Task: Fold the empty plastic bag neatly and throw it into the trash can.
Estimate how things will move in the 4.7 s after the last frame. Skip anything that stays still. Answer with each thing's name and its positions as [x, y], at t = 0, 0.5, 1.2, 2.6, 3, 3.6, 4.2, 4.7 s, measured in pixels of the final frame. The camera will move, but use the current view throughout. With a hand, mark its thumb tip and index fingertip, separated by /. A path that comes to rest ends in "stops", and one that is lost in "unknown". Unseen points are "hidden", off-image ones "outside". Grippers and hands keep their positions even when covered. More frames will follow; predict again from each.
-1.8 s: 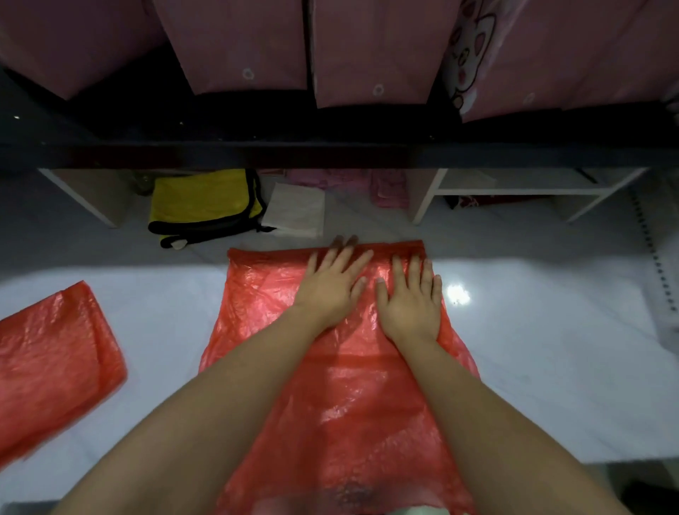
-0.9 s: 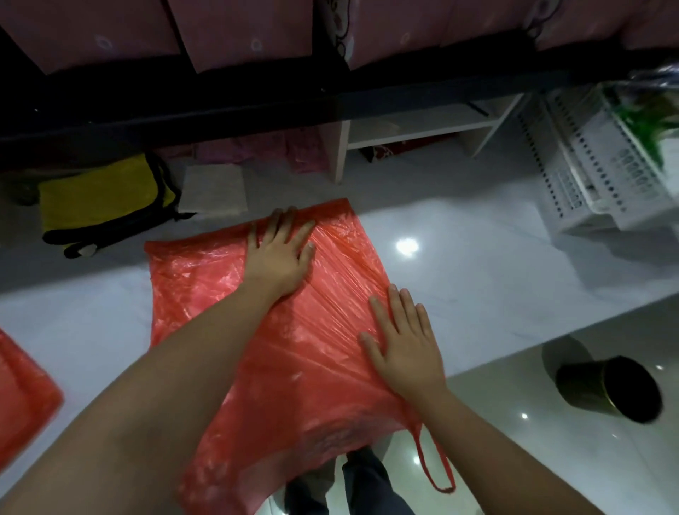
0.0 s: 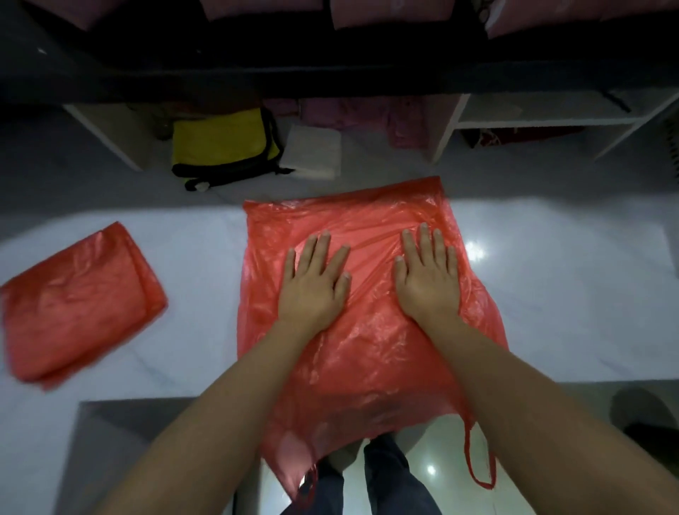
red plastic bag with handles: [366, 313] [356, 318] [367, 323] [242, 216] [120, 23] [325, 272] [355, 288] [335, 286]
left hand: [343, 273]/[342, 244] [266, 288]/[261, 265] [273, 230]/[264, 234] [253, 191]/[131, 80] [135, 196]/[40, 62] [296, 337]/[317, 284] [352, 282]/[347, 246] [269, 249]/[256, 222]
right hand: [402, 259]/[410, 232] [402, 254]/[408, 235] [430, 203]/[429, 209] [211, 61]/[195, 72] outside [443, 287]/[433, 281] [480, 254]/[472, 261] [450, 230]/[453, 226]

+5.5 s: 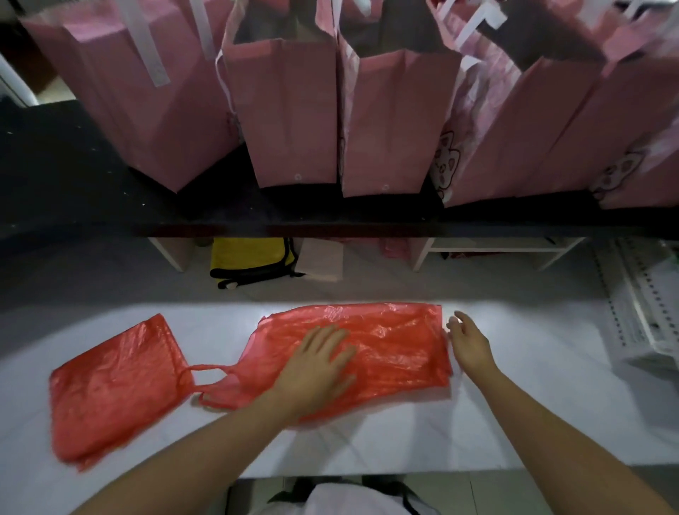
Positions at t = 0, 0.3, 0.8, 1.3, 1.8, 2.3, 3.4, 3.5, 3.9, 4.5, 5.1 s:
left hand: [350, 375]/[351, 349] [399, 399]/[410, 352] [412, 379]/[421, 351] [387, 349]/[386, 329] [350, 350]/[348, 327] [269, 354]/[271, 329] [332, 333]/[332, 314] [316, 333]/[316, 313] [271, 343]/[271, 321] [339, 380]/[335, 353] [253, 374]/[247, 347]
right hand: [454, 319]/[453, 314] [451, 353]/[436, 358] [469, 353]/[459, 339] [400, 347]/[398, 322] [402, 347]/[399, 324] [404, 346]/[399, 324] [395, 329]/[386, 310] [397, 332]/[387, 310] [394, 336]/[387, 309] [383, 374]/[383, 345] [407, 373]/[410, 342]

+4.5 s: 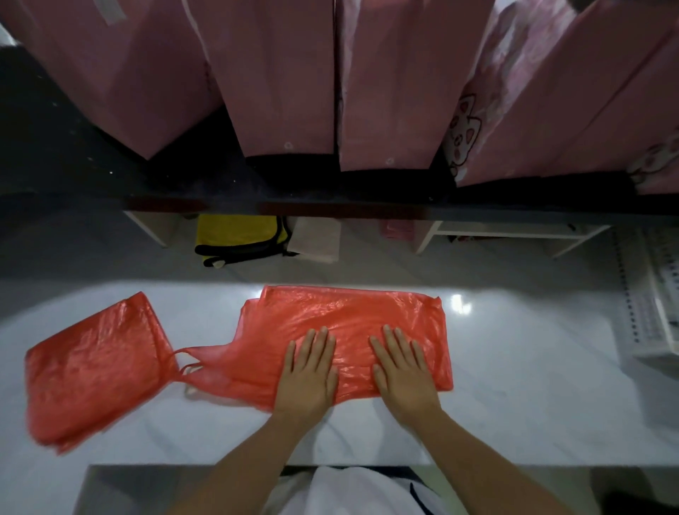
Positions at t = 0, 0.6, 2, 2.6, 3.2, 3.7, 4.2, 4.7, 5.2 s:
red plastic bag with handles: [334, 342] [330, 347] [349, 342] [351, 344] [336, 336] [335, 336] [323, 338] [347, 331] [352, 338]
left hand: [331, 368]/[327, 340] [240, 360]/[233, 332] [282, 403]/[283, 364] [291, 383]/[283, 355] [262, 367]/[261, 367] [257, 351]/[262, 352] [262, 355]/[247, 328] [345, 386]/[364, 352] [378, 415]/[386, 368]
right hand: [378, 364]/[378, 334] [402, 364]/[408, 332] [373, 375]/[375, 341] [326, 375]/[324, 339] [287, 386]/[284, 354] [285, 389]/[279, 354] [324, 349]/[331, 318] [390, 347]/[382, 324] [375, 340]/[368, 309]

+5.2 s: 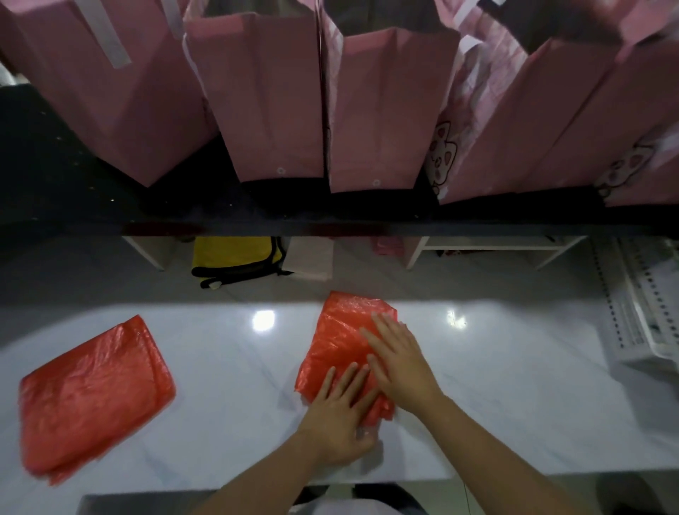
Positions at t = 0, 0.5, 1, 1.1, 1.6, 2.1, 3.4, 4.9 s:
red plastic bag with handles: [347, 353] [349, 370] [345, 378] [343, 379] [338, 364] [337, 370] [213, 390] [117, 382]
left hand: [376, 429]/[382, 381] [348, 363]/[341, 332] [338, 378]/[324, 349] [333, 376]/[320, 348] [325, 349]/[326, 322] [336, 381]/[323, 349] [182, 479]/[202, 419] [89, 413]/[82, 378]
right hand: [370, 353]/[362, 323] [367, 366]/[370, 337] [343, 363]/[340, 335] [344, 365]/[342, 334] [358, 348]/[363, 321] [353, 373]/[354, 341] [251, 425]/[231, 391] [150, 369]/[158, 356]

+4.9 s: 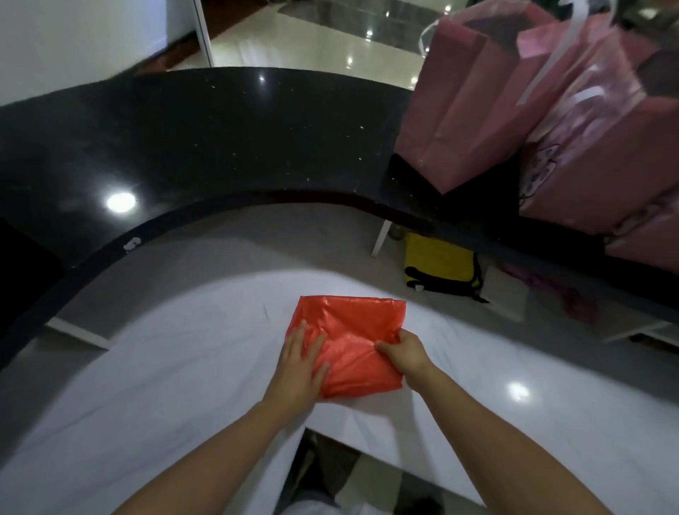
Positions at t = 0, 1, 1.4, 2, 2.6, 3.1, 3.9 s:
red plastic bag with handles: [348, 343] outside outside outside outside outside outside
left hand: [327, 360]/[323, 328] outside outside outside outside outside outside
right hand: [377, 344]/[380, 334] outside outside outside outside outside outside

